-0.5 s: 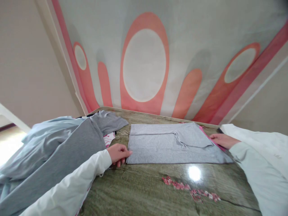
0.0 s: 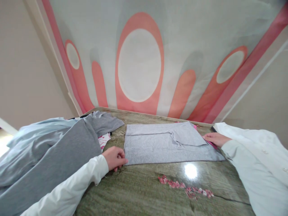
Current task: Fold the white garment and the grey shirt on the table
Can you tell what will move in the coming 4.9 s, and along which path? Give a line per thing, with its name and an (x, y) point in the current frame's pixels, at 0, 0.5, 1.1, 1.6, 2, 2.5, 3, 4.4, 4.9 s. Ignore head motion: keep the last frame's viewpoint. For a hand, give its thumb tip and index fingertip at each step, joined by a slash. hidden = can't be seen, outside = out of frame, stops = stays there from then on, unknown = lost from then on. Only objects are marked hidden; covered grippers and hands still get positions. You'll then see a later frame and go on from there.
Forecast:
grey T-shirt with pink collar: (167, 143) (168, 144) (169, 144) (171, 141) (170, 141) (168, 140) (168, 141) (172, 148) (168, 148)
left hand: (129, 161)/(123, 163) (125, 167)/(119, 168) (132, 160)/(126, 160) (130, 152)/(125, 156) (132, 150)/(128, 151) (133, 150)/(131, 149) (134, 151)/(135, 141) (137, 155)/(139, 150) (138, 138)/(141, 133)
right hand: (202, 138)/(203, 142) (203, 135)/(205, 139) (203, 136)/(204, 139) (203, 136)/(206, 139) (203, 135)/(204, 137) (206, 142)/(206, 141) (210, 145)/(204, 140) (211, 148)/(206, 142) (209, 135)/(207, 133)

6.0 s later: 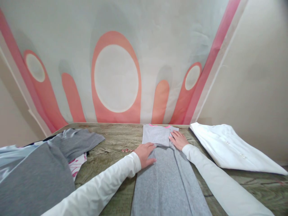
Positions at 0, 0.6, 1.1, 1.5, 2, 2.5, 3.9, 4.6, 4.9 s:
grey T-shirt with pink collar: (165, 169) (166, 166) (163, 163) (162, 162) (162, 162) (163, 163) (162, 161) (163, 165) (162, 164)
left hand: (155, 161)/(157, 148) (156, 137)/(154, 137) (144, 138)/(150, 133) (140, 131)/(139, 132) (154, 137)/(154, 135) (161, 151)/(163, 144) (162, 145)/(161, 146) (155, 138)/(155, 135) (155, 132)/(156, 128)
right hand: (170, 137)/(171, 133) (169, 139)/(168, 138) (161, 146)/(160, 144) (172, 130)/(172, 133) (162, 138)/(159, 137) (180, 134)/(177, 130) (175, 127)/(174, 125) (172, 133)/(171, 130) (169, 139)/(167, 135)

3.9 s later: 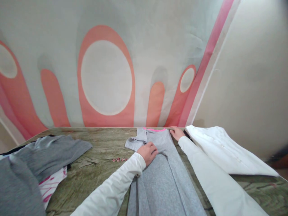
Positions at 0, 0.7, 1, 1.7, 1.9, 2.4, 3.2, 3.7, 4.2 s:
grey T-shirt with pink collar: (158, 169) (160, 174) (159, 173) (160, 175) (160, 175) (155, 172) (149, 171) (153, 174) (152, 173)
left hand: (158, 151)/(157, 152) (150, 144)/(151, 141) (150, 136)/(152, 132) (150, 132)/(152, 131) (159, 138)/(161, 136) (158, 141)/(158, 135) (150, 138)/(149, 133) (163, 148)/(162, 140) (156, 143)/(157, 139)
right hand: (171, 131)/(169, 128) (168, 137)/(167, 134) (166, 144)/(163, 139) (168, 149)/(167, 141) (169, 150)/(167, 142) (172, 149)/(168, 146) (165, 165)/(167, 167) (167, 167)/(162, 155) (194, 211)/(180, 185)

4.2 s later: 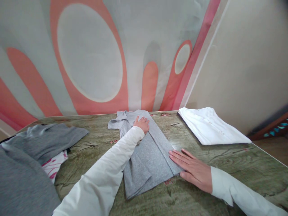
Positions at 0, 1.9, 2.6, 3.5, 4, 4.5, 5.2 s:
left hand: (150, 126)/(151, 122) (159, 143)/(160, 133) (126, 112)/(123, 115) (137, 125)/(138, 121) (136, 124)/(135, 121) (137, 119)/(136, 120) (137, 120)/(138, 117)
right hand: (180, 173)/(170, 156) (177, 187)/(164, 174) (138, 129)/(138, 123) unknown

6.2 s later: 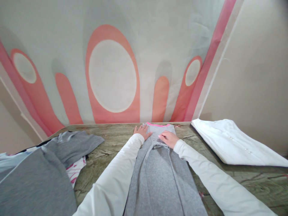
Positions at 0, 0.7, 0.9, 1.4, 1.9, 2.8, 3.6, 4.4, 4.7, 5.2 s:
grey T-shirt with pink collar: (160, 161) (161, 160) (161, 160) (162, 160) (159, 159) (167, 157) stops
left hand: (152, 133)/(149, 127) (145, 131)/(145, 126) (147, 131)/(146, 126) (146, 130)/(144, 125) (142, 130)/(139, 125) (143, 135)/(142, 130) (144, 137)/(142, 130) (152, 140)/(152, 134) (152, 140)/(152, 134) (158, 144)/(159, 136)
right hand: (160, 136)/(160, 139) (163, 140)/(159, 136) (163, 140)/(159, 136) (170, 138)/(168, 133) (175, 184)/(167, 164) (182, 179)/(179, 175) (198, 190)/(190, 182) (191, 182)/(181, 170) (179, 206)/(168, 176) outside/(169, 182)

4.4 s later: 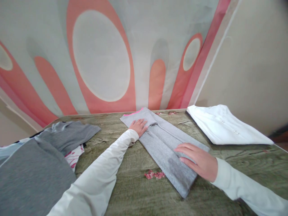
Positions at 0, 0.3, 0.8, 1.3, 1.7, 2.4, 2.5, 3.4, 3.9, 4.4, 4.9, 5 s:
grey T-shirt with pink collar: (162, 142) (162, 141) (162, 141) (162, 143) (163, 147) (154, 151) stops
left hand: (148, 127)/(147, 122) (148, 127)/(147, 122) (153, 130)/(154, 123) (154, 132)/(156, 124) (155, 133)/(157, 125) (161, 141)/(161, 130) (161, 142)/(161, 131) (143, 122)/(142, 116) (141, 121)/(142, 116) (141, 122)/(141, 118) (152, 129)/(152, 122) (151, 130)/(151, 122)
right hand: (182, 161)/(174, 151) (171, 180)/(162, 157) (171, 188)/(162, 162) (182, 178)/(169, 157) (186, 148)/(180, 143) (177, 166)/(175, 167) (173, 143)/(170, 143) (162, 119)/(164, 120) (164, 119)/(163, 117) (164, 119)/(162, 116) (164, 118)/(163, 115) (162, 119)/(160, 117)

